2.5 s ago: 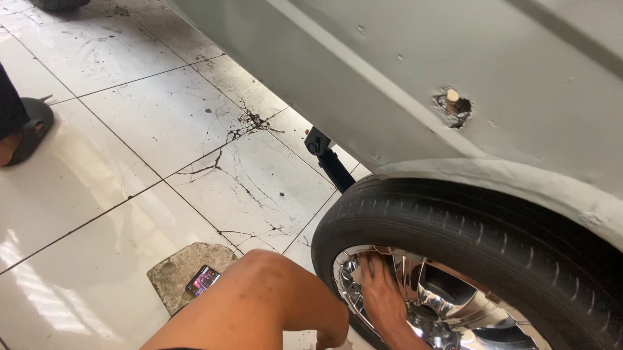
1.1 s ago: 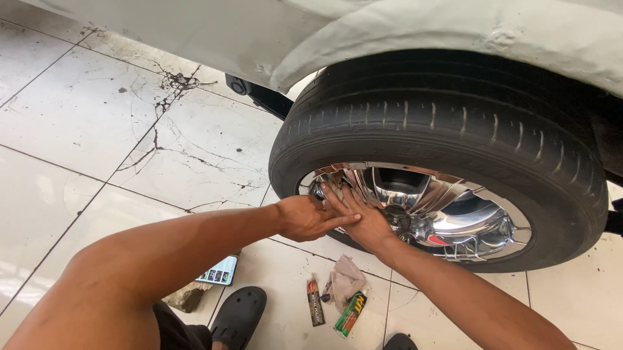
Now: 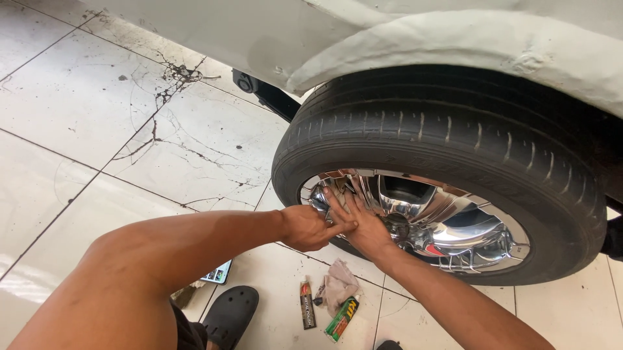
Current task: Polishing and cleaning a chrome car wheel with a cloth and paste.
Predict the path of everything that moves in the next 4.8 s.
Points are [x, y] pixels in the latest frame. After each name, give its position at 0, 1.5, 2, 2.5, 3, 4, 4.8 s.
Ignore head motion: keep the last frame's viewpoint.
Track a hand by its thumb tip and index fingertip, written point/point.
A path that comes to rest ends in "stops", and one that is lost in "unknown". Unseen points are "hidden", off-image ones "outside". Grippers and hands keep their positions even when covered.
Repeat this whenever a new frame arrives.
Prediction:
left hand: [325, 244]/[351, 220] [336, 230]/[350, 210] [335, 229]/[350, 210] [330, 231]/[353, 208] [333, 224]/[352, 205] stops
right hand: [350, 224]/[332, 204] [344, 226]/[324, 194] [346, 226]/[324, 197] stops

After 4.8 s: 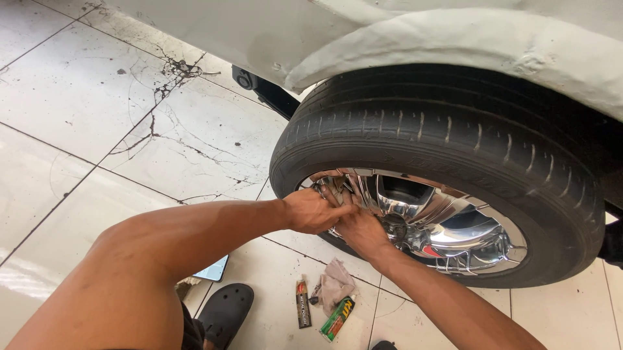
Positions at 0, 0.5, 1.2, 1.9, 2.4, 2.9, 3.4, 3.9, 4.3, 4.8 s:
left hand: [333, 221]/[351, 208] [334, 221]/[351, 208] [325, 227]/[351, 213] [359, 243]/[357, 237] [350, 271]/[352, 264] [348, 264]/[353, 261] [352, 257]/[355, 254] [353, 249]/[356, 245] stops
right hand: [343, 221]/[326, 198] [344, 223]/[326, 199] [338, 224]/[326, 194] [346, 281]/[341, 271] [347, 296]/[351, 292] [349, 296]/[353, 292] [350, 287]/[351, 281] [350, 280]/[348, 274] stops

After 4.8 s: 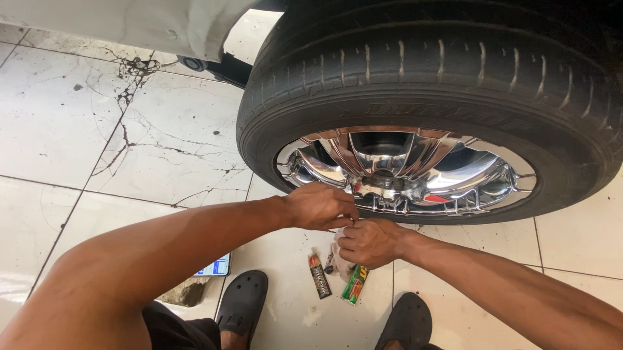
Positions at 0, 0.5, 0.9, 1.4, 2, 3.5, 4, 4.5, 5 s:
left hand: [349, 225]/[352, 219] [349, 222]/[351, 217] [349, 221]/[352, 216] [348, 222]/[352, 217] [348, 219]/[350, 216] [357, 217]/[360, 218] [352, 217]/[358, 219] [337, 198]/[317, 208] [316, 195]/[325, 168]
right hand: [355, 254]/[351, 247] [356, 253]/[354, 248] [356, 253]/[353, 248] [354, 248]/[356, 244] [356, 241]/[359, 240] [354, 236]/[359, 235] [354, 237]/[358, 236] [380, 246]/[360, 234] [471, 207]/[456, 187]

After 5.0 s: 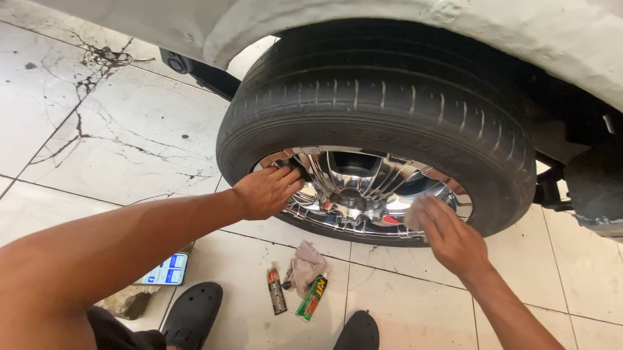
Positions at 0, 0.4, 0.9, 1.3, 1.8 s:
small grayish polishing cloth: [417, 215] [401, 199] [430, 193] [416, 197] [423, 198]
right hand: [426, 227]/[416, 208] [404, 223]/[398, 194] [446, 218]/[441, 184] [433, 213]/[433, 187] [449, 222]/[436, 186]

